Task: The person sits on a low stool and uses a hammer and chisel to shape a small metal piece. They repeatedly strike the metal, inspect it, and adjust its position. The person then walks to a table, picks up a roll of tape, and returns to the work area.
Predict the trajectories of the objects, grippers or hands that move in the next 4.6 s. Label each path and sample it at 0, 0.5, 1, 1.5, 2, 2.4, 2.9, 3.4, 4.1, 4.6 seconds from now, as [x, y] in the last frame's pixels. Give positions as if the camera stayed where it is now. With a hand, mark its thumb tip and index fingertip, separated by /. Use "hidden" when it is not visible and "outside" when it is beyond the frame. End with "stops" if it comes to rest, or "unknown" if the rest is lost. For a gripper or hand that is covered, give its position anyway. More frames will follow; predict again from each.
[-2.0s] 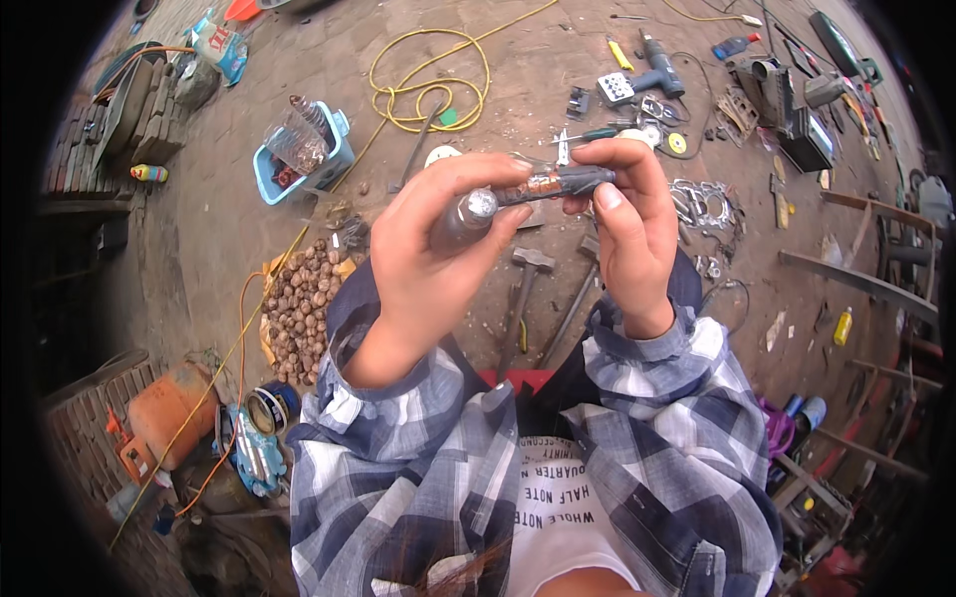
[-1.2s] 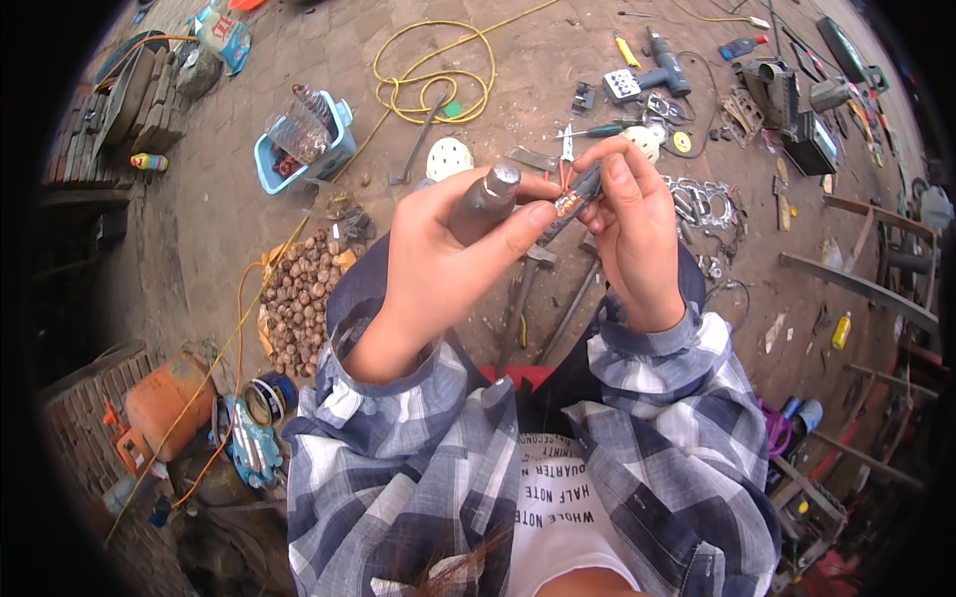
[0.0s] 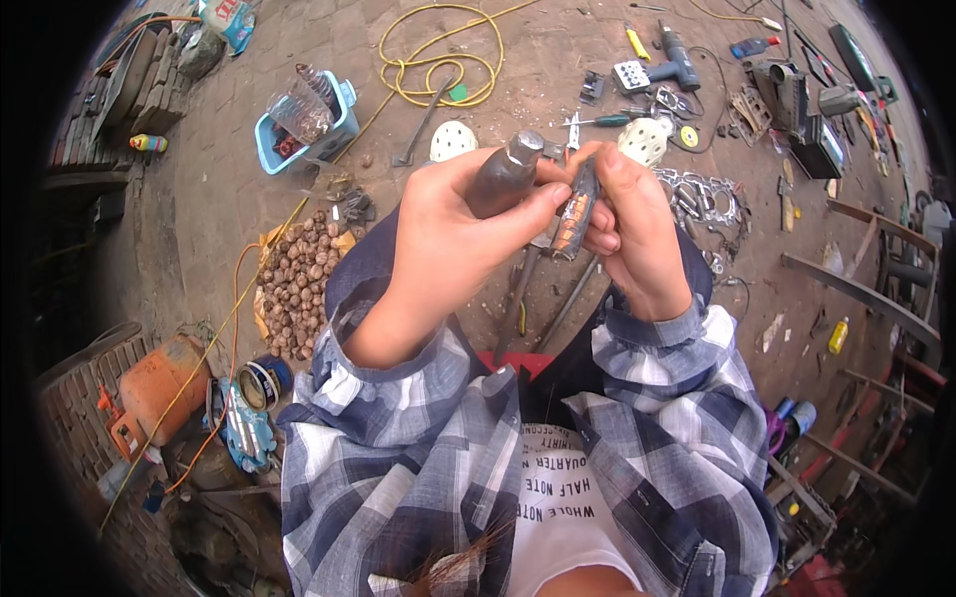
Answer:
dark-handled chisel: [500, 181] [496, 179] [492, 178] [349, 68] [449, 122] [456, 133] [486, 173] [491, 157] [476, 153] [484, 160]
small dark metal piece with exposed copper: [575, 212] [576, 197] [559, 198] [529, 148] [503, 167] [510, 164] [516, 166] [516, 166] [510, 169] [507, 173]
sledgehammer with shiny steel head: [524, 278] [524, 278] [524, 278] [524, 278] [524, 278] [524, 278] [524, 278] [532, 263] [528, 255] [533, 248]
right hand: [613, 143]/[572, 180] [599, 142]/[549, 166] [610, 139]/[556, 156] [553, 142]/[541, 147] [504, 182]/[509, 180] [505, 186]/[513, 180] [523, 202]/[535, 198] [522, 260]/[546, 264] [508, 189]/[512, 179] [534, 247]/[549, 245]

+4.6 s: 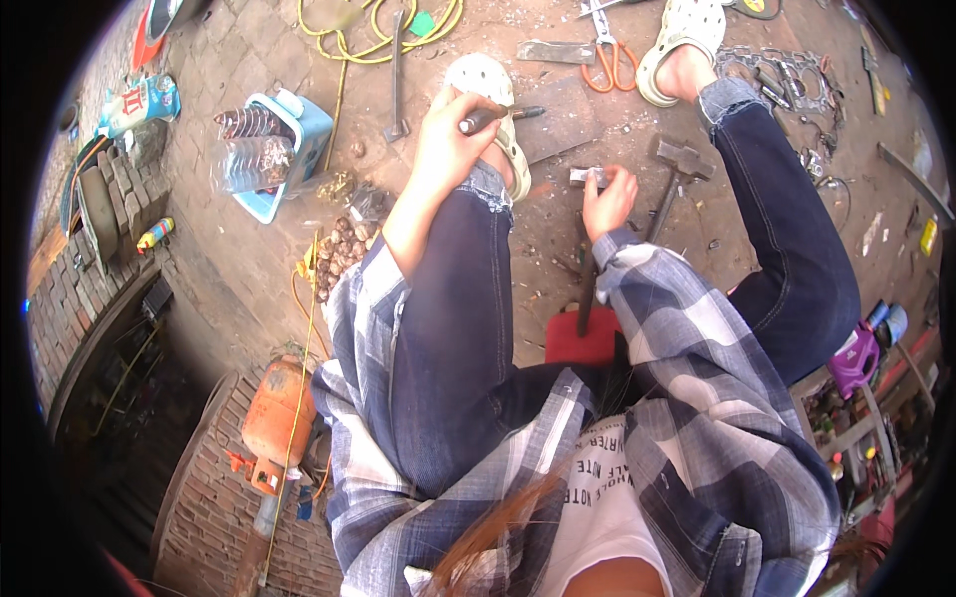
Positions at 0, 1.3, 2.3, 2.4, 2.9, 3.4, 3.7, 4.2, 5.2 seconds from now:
dark-handled chisel: [484, 116] [492, 98] [471, 114] [469, 114] [475, 114] [472, 117] [470, 117] [470, 119] [481, 131]
sledgehammer with shiny steel head: [590, 206] [594, 155] [568, 165] [585, 159] [568, 178] [550, 181] [550, 181] [550, 181] [568, 175]
left hand: [497, 125]/[496, 108] [508, 105]/[504, 94] [484, 117]/[481, 109] [483, 115]/[479, 107] [489, 117]/[485, 109] [490, 119]/[485, 109] [488, 118]/[484, 107] [489, 120]/[484, 108] [496, 139]/[497, 121]
right hand: [593, 175]/[609, 169] [602, 145]/[577, 165] [551, 178]/[567, 188] [574, 172]/[590, 182] [580, 159]/[599, 158] [539, 108]/[546, 113] [539, 110]/[545, 107] [535, 114]/[533, 103] [553, 171]/[577, 177]

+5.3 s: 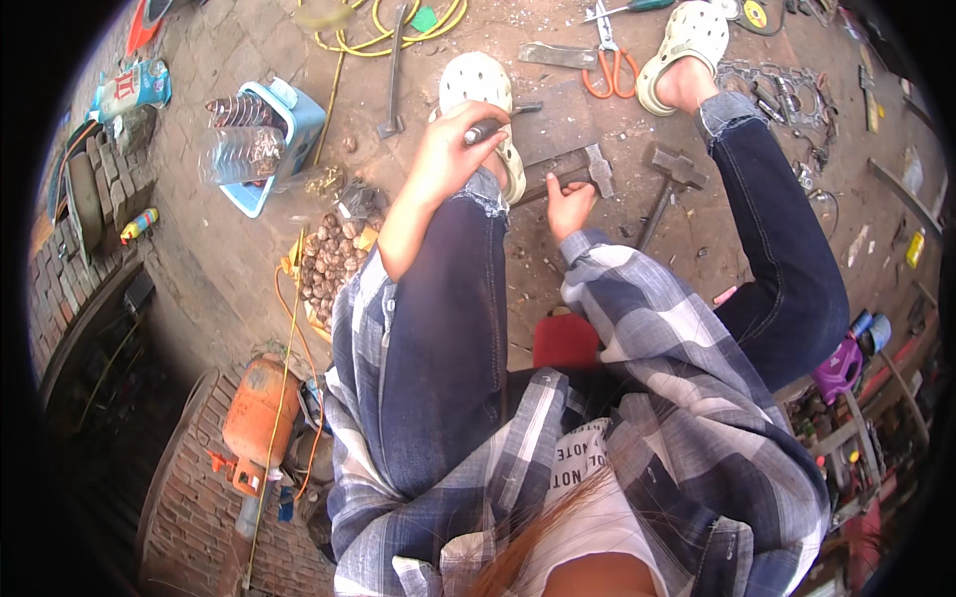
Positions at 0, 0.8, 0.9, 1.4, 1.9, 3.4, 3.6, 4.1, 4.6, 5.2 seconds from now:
dark-handled chisel: [487, 127] [510, 127] [485, 138] [479, 122] [475, 107] hidden [494, 108] [476, 90] [473, 98] [475, 108]
sledgehammer with shiny steel head: [569, 178] [607, 184] [592, 187] [535, 241] [522, 207] [510, 186] [561, 186] [582, 160] [623, 170] [623, 170]
left hand: [505, 135]/[508, 118] [514, 138]/[519, 120] [509, 140]/[514, 121] [511, 126]/[516, 101] [493, 114]/[489, 100] [515, 125]/[523, 111] [507, 105]/[511, 86] [490, 97]/[486, 81] [491, 105]/[486, 87] [493, 114]/[485, 94]
right hand: [550, 173]/[573, 182] [588, 188]/[577, 198] [599, 183]/[583, 200] [537, 234]/[523, 255] [524, 222]/[526, 235] [517, 214]/[523, 220] [552, 190]/[542, 207] [576, 185]/[570, 207] [578, 152]/[604, 135] [539, 120]/[541, 107]

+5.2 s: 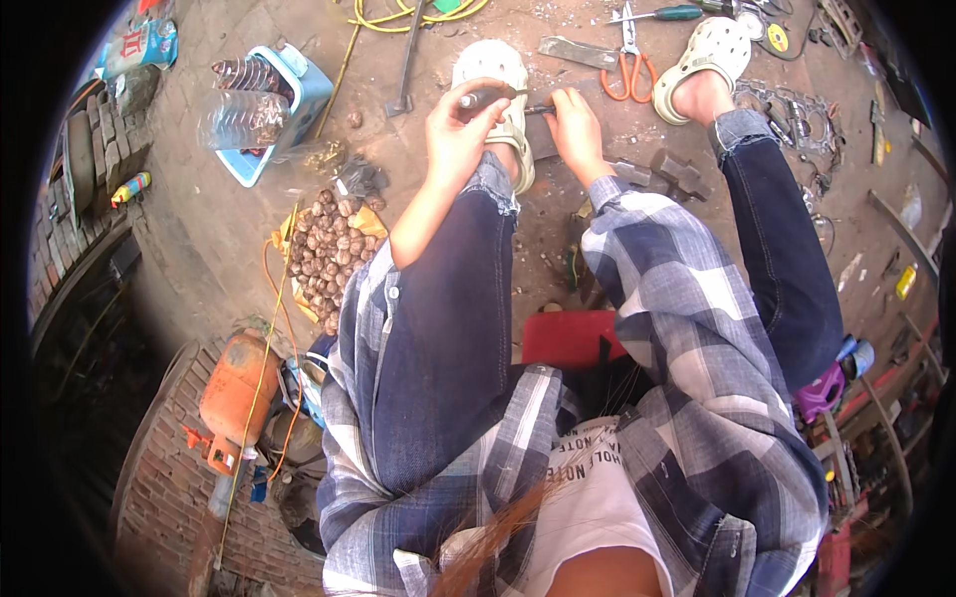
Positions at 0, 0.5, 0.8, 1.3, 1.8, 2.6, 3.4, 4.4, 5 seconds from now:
dark-handled chisel: [490, 97] [488, 98] [489, 97] [493, 105] [486, 102] [479, 95] [509, 132] [507, 129] [504, 118]
sledgehammer with shiny steel head: [627, 175] [627, 175] [627, 175] [627, 175] [627, 175] [627, 175] [621, 177] [618, 177] [560, 215]
left hand: [507, 104]/[501, 84] [506, 104]/[499, 84] [507, 105]/[501, 84] [508, 111]/[504, 91] [503, 110]/[497, 89] [497, 100]/[493, 80] [521, 136]/[527, 112] [522, 135]/[528, 112] [514, 126]/[519, 106]
right hand: [548, 116]/[552, 103] [544, 114]/[548, 98] [544, 116]/[559, 106] [567, 113]/[556, 100] [545, 110]/[553, 98] [544, 103]/[547, 94] [589, 164]/[606, 161] [615, 191]/[593, 210] [541, 227]/[554, 219]

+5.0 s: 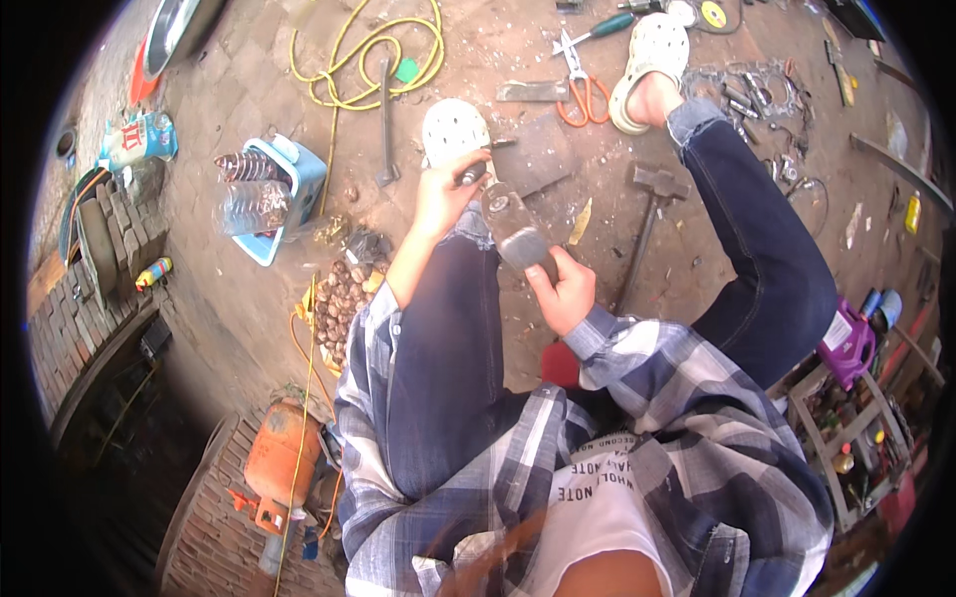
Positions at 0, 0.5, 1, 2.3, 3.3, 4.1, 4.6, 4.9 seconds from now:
dark-handled chisel: [474, 172] [462, 164] [459, 162] [460, 171] [464, 179] [477, 152] [481, 166] [459, 150]
sledgehammer with shiny steel head: [530, 249] [599, 211] [549, 280] [549, 280] [594, 220] [553, 189] [526, 207] [532, 210]
left hand: [484, 177]/[484, 157] [476, 167]/[471, 147] [475, 166]/[468, 146] [478, 175]/[472, 156] [484, 180]/[481, 159] [491, 162]/[489, 142] [475, 176]/[480, 157] [466, 158]/[463, 140]
right hand: [523, 264]/[535, 254] [581, 232]/[597, 234] [524, 131]/[518, 157] [535, 166]/[545, 166] [582, 241]/[589, 243] [572, 194]/[558, 226] [529, 215]/[525, 254] [542, 228]/[541, 256]

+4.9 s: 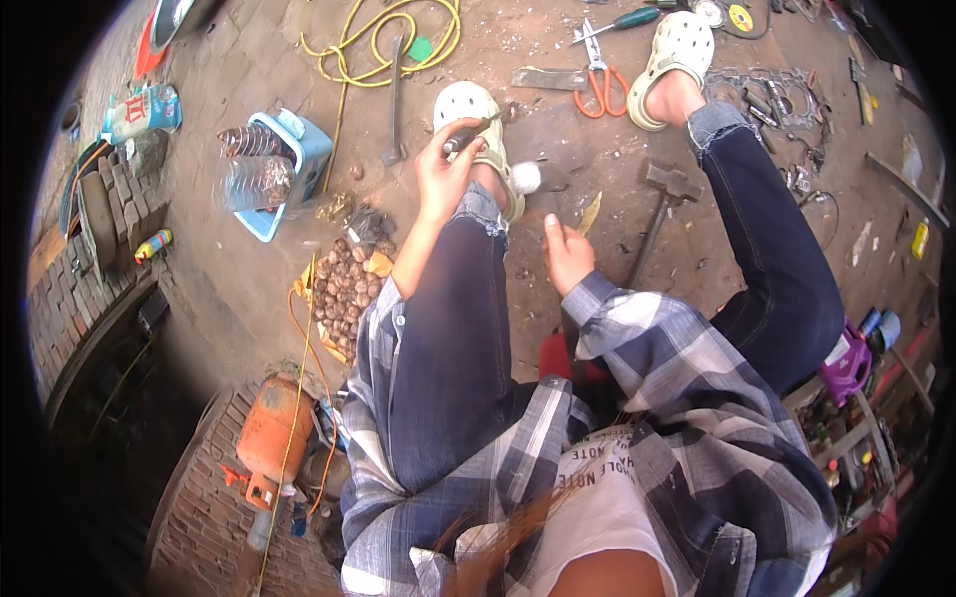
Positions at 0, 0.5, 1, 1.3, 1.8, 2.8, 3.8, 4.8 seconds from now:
dark-handled chisel: [468, 136] [454, 143] [448, 140] [443, 149] [462, 143] [455, 172] [454, 179] [456, 182]
small dark metal piece with exposed copper: [511, 110] [511, 110] [493, 110] [500, 130] [427, 179] [374, 220] stops
sledgehammer with shiny steel head: [539, 203] [578, 204] [514, 230] stops
left hand: [474, 144]/[473, 126] [470, 145]/[464, 128] [464, 140]/[455, 125] [458, 147]/[449, 131] [493, 149]/[483, 117] [495, 173]/[481, 145] stops
right hand: [549, 219]/[546, 247] [565, 215]/[588, 219] [521, 113]/[532, 103] [554, 127]/[550, 123] [552, 141]/[543, 125] [532, 152]/[528, 141] [527, 168]/[530, 130] [522, 170]/[528, 133]

